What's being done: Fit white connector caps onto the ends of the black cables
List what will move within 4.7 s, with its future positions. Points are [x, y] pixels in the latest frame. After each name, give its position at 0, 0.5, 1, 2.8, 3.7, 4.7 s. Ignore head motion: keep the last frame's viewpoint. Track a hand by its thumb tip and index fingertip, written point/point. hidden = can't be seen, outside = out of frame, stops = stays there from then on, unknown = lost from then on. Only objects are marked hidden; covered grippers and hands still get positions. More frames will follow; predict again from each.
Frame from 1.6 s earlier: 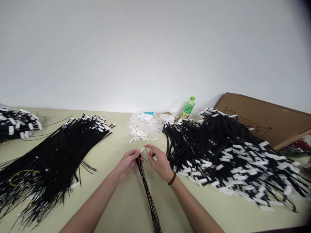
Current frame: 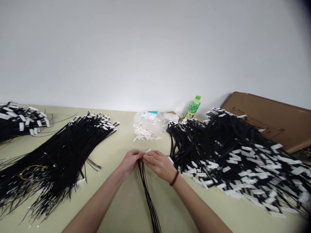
white connector cap: [148, 151] [149, 152] [149, 151] [140, 143] [145, 146] [147, 148]
left hand: [147, 153]/[147, 155] [147, 154]/[146, 157] [147, 154]/[147, 156] [140, 146]/[140, 148] [145, 148]/[145, 151] [148, 150]/[148, 154]

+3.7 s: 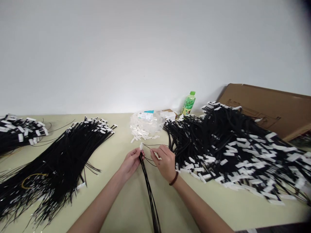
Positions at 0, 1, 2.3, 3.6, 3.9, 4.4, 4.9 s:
right hand: [152, 150]/[151, 153] [151, 150]/[150, 152] [144, 158]/[140, 157] [182, 134]/[179, 131] [154, 149]/[151, 150] [154, 150]/[151, 150] [154, 151]/[149, 150]

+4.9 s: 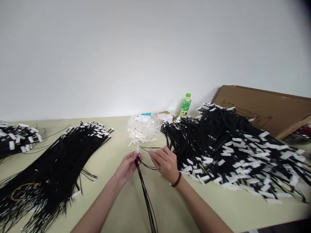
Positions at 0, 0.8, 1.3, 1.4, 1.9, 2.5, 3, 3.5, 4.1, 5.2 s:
bundle of black cables: [145, 192] [144, 192] [141, 195] [141, 195] [139, 193] [142, 205] [140, 199] stops
white connector cap: [138, 149] [138, 150] [141, 153] [141, 153] [141, 157] [140, 158] [142, 156] [140, 155] [140, 154] [143, 155]
left hand: [140, 152]/[139, 155] [139, 153]/[139, 156] [141, 155]/[142, 160] [141, 155]/[142, 160] [141, 158]/[141, 162] [139, 160]/[138, 162] [142, 159]/[140, 162] [141, 157]/[140, 160] [140, 156]/[140, 158] [142, 157]/[142, 162]
right hand: [152, 155]/[147, 153] [150, 155]/[148, 155] [147, 158]/[145, 159] [146, 158]/[144, 160] [147, 159]/[145, 163] [145, 161]/[143, 163] [148, 158]/[145, 162] [145, 158]/[142, 161] [146, 158]/[143, 161] [147, 157]/[147, 161]

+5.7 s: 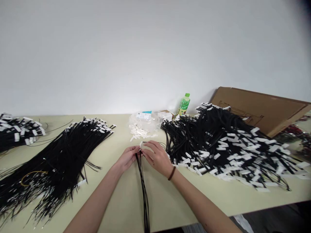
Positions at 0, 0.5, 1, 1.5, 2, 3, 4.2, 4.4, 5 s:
bundle of black cables: [144, 189] [145, 189] [145, 190] [145, 191] [145, 190] [145, 180] [144, 178] [144, 180] [142, 180]
right hand: [145, 153]/[142, 152] [142, 158]/[138, 157] [145, 154]/[140, 153] [143, 159]/[139, 156] [141, 157]/[137, 157] [163, 137]/[158, 136] [152, 146]/[150, 149] [152, 147]/[150, 149] [150, 149]/[149, 152]

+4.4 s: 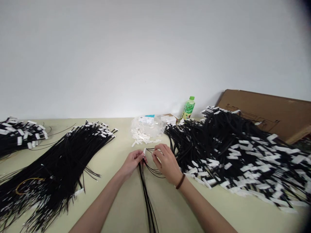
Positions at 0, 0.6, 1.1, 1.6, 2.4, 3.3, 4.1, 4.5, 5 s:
right hand: [154, 154]/[153, 157] [153, 157]/[151, 160] [153, 156]/[150, 160] [153, 158]/[150, 161] [150, 159]/[151, 165] stops

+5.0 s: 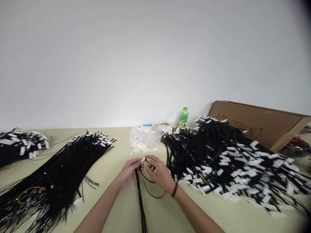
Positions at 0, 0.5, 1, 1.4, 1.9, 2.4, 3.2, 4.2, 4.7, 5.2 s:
bundle of black cables: [140, 197] [140, 197] [141, 198] [140, 198] [143, 209] [142, 205] [141, 197] [143, 202] stops
left hand: [143, 161]/[146, 161] [143, 162]/[146, 161] [144, 162]/[146, 161] [144, 162]/[146, 161] [144, 162]/[147, 161] [144, 162]/[147, 161] [144, 162]/[145, 162] [144, 163]/[145, 157] [146, 162]/[146, 158] [139, 158]/[139, 154]
right hand: [148, 167]/[148, 171] [148, 168]/[148, 172] [148, 168]/[148, 171] [148, 167]/[148, 172] [149, 167]/[149, 172] [149, 167]/[148, 171] [148, 164]/[146, 167] [150, 163]/[149, 167] [152, 162]/[150, 166] [147, 166]/[143, 164]

